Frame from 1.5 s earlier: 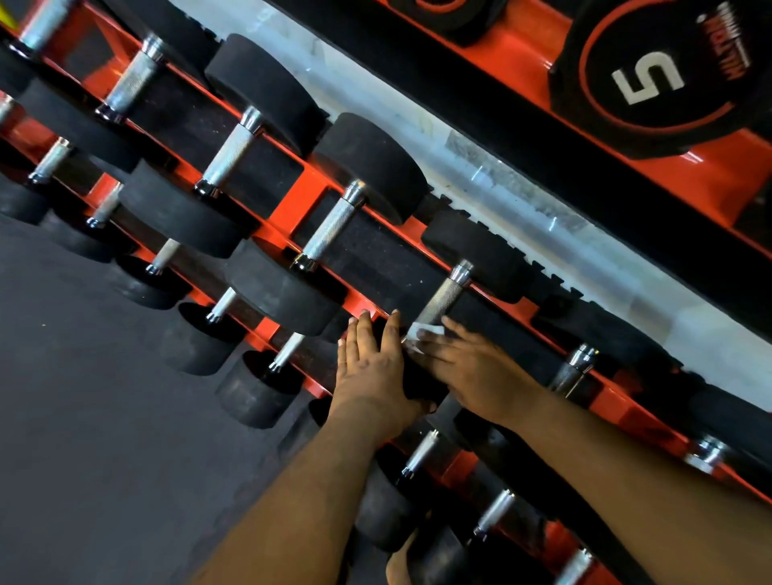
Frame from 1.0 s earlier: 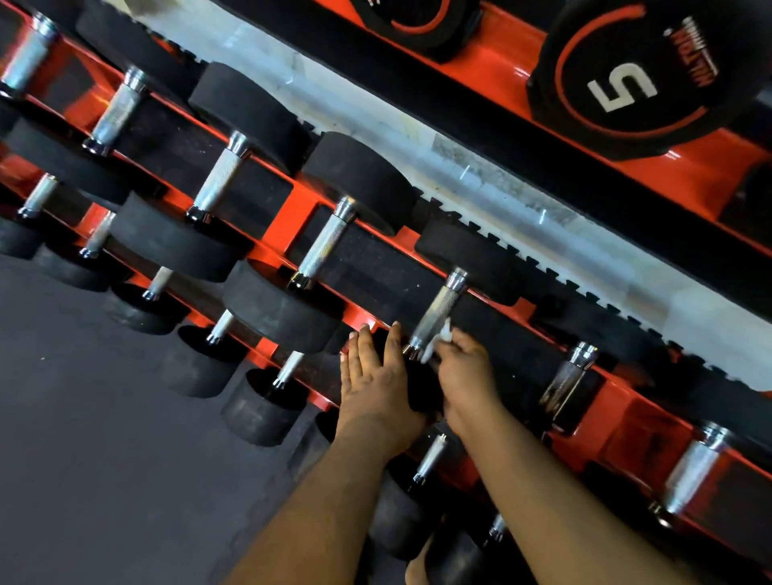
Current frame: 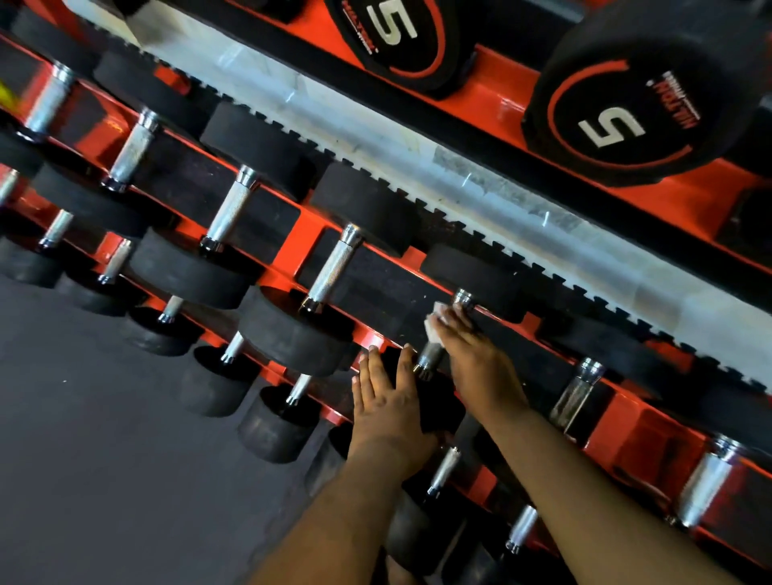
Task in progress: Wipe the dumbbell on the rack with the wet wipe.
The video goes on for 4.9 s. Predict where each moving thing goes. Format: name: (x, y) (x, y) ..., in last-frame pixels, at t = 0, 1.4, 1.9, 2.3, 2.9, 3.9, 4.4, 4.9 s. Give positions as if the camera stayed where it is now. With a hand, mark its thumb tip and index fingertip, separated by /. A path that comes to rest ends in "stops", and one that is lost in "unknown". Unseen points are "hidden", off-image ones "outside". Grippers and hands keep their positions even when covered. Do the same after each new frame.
white wet wipe: (435, 322) (319, 276) (318, 277) (324, 264) (332, 260) (368, 293) (349, 266) (329, 244)
left hand: (448, 425)/(402, 338) (326, 345)/(251, 283) (319, 349)/(256, 281) (317, 356)/(255, 281) stops
right hand: (454, 344)/(435, 316) (341, 300)/(317, 268) (348, 286)/(324, 264) (350, 275)/(330, 252) (350, 281)/(330, 252) (370, 297)/(361, 281) (331, 257)/(337, 248) (327, 231)/(326, 234)

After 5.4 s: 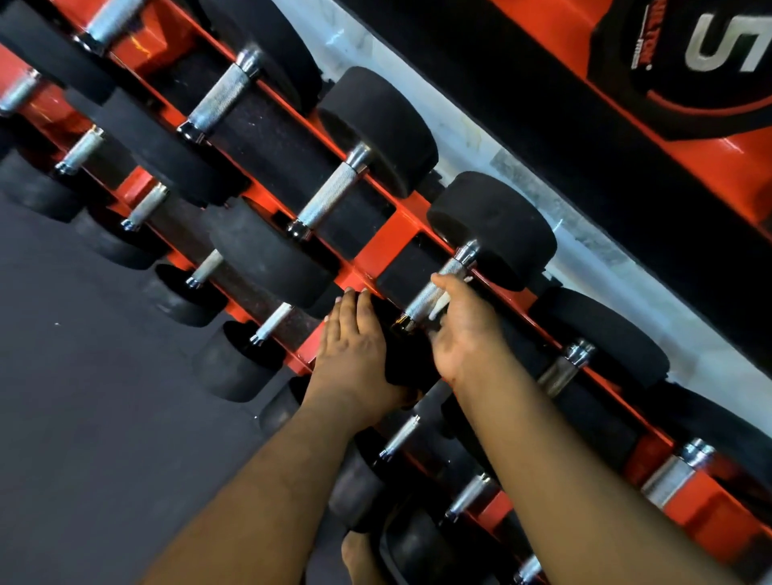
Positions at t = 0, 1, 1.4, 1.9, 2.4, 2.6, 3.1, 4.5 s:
white wet wipe: (440, 304) (434, 327) (406, 308) (423, 291) (440, 265) (414, 299) (405, 311) (429, 284)
right hand: (425, 277)/(424, 279) (428, 330)/(418, 329) (441, 330)/(407, 303) (425, 290)/(433, 277) (449, 299)/(445, 256) (439, 318)/(420, 279) (439, 333)/(403, 314) (441, 275)/(435, 276)

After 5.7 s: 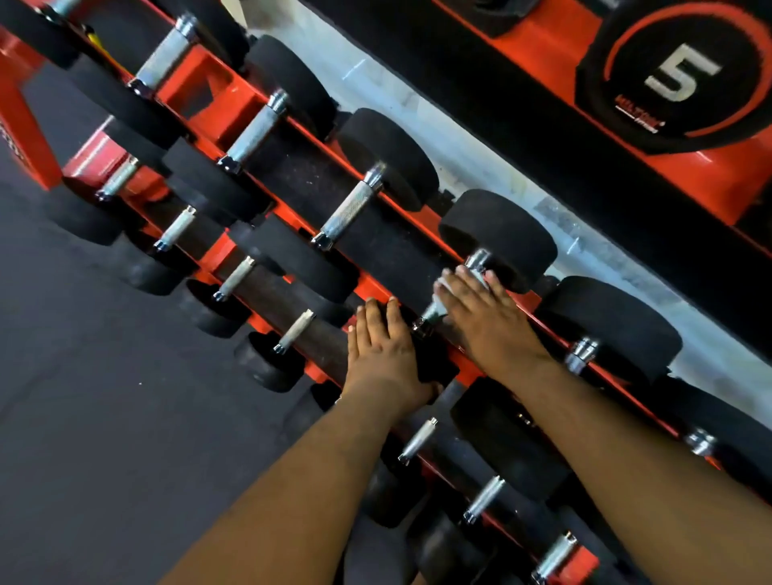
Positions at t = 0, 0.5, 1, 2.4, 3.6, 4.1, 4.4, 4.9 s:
white wet wipe: (443, 293) (422, 316) (462, 276) (463, 296) (433, 304) (430, 305) (431, 314) (428, 307)
right hand: (464, 314)/(443, 279) (453, 337)/(423, 308) (464, 313)/(435, 279) (450, 267)/(453, 266) (430, 288)/(419, 292) (437, 285)/(425, 290) (428, 321)/(419, 320) (448, 323)/(422, 303)

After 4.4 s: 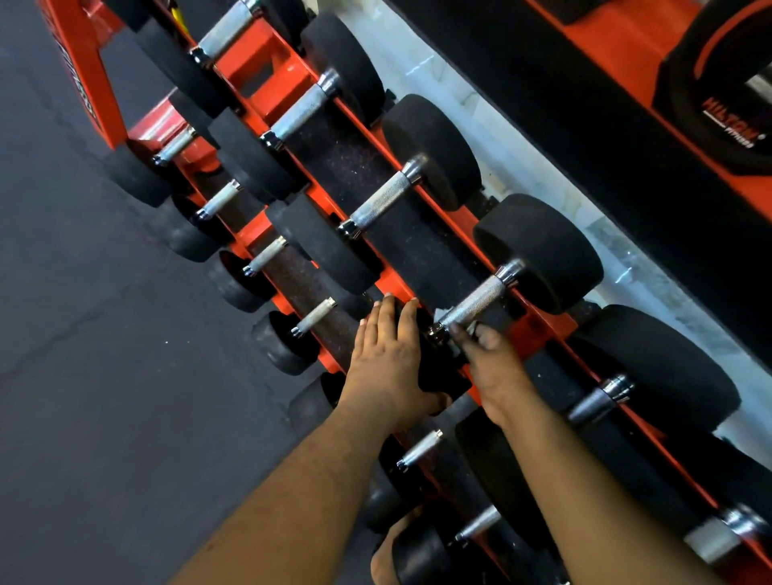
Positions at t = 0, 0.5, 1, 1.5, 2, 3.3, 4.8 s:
white wet wipe: (451, 321) (448, 313) (464, 298) (462, 342) (506, 295) (452, 292) (359, 210)
left hand: (449, 392)/(408, 289) (449, 393)/(408, 290) (447, 395)/(406, 290) (448, 391)/(406, 289) (446, 389)/(406, 289) (446, 392)/(409, 290) (353, 262)/(310, 173)
right hand: (447, 327)/(437, 325) (467, 333)/(443, 308) (477, 323)/(458, 292) (476, 372)/(446, 346) (495, 292)/(504, 278) (477, 304)/(461, 281) (378, 246)/(359, 214)

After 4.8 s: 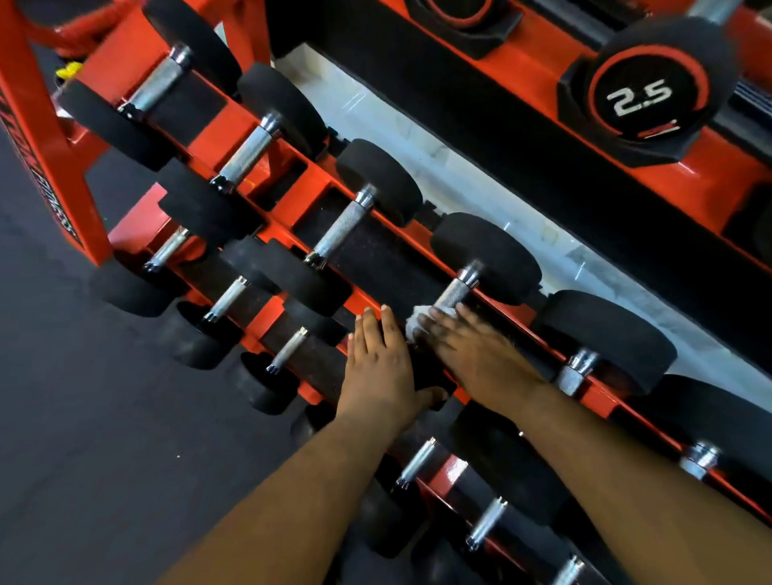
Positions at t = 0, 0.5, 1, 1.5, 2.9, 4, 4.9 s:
white wet wipe: (423, 321) (447, 283) (422, 320) (451, 283) (460, 300) (447, 301) (475, 283)
left hand: (445, 387)/(379, 300) (438, 391)/(394, 302) stops
right hand: (452, 356)/(423, 324) (473, 324)/(444, 280) (450, 355)/(421, 326) (454, 337)/(456, 288) (451, 285)/(454, 282) (450, 291)/(441, 295) (480, 297)/(479, 287)

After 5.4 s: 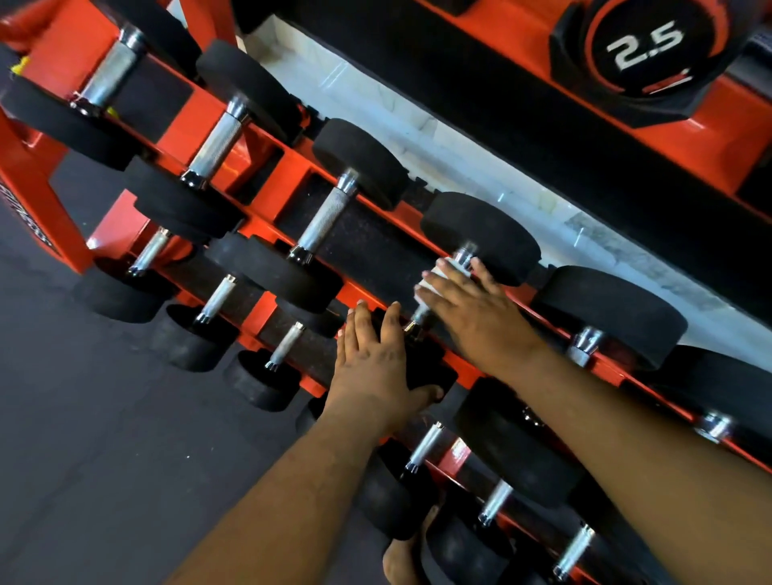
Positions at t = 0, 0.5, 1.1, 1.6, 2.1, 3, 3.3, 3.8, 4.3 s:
white wet wipe: (434, 285) (454, 263) (428, 282) (439, 279) (445, 313) (430, 294) (437, 309) (454, 347) outside
left hand: (440, 384)/(391, 293) (439, 384)/(391, 294) (439, 385)/(391, 297) (441, 385)/(394, 296) (440, 384)/(392, 297) (441, 382)/(392, 297) (440, 384)/(391, 298) (435, 393)/(384, 336) outside
right hand: (454, 311)/(420, 282) (449, 309)/(433, 265) (435, 324)/(414, 315) (458, 311)/(434, 277) (468, 327)/(444, 315) (430, 268)/(426, 270) (414, 295)/(411, 313) (452, 347)/(437, 339) outside/(378, 571)

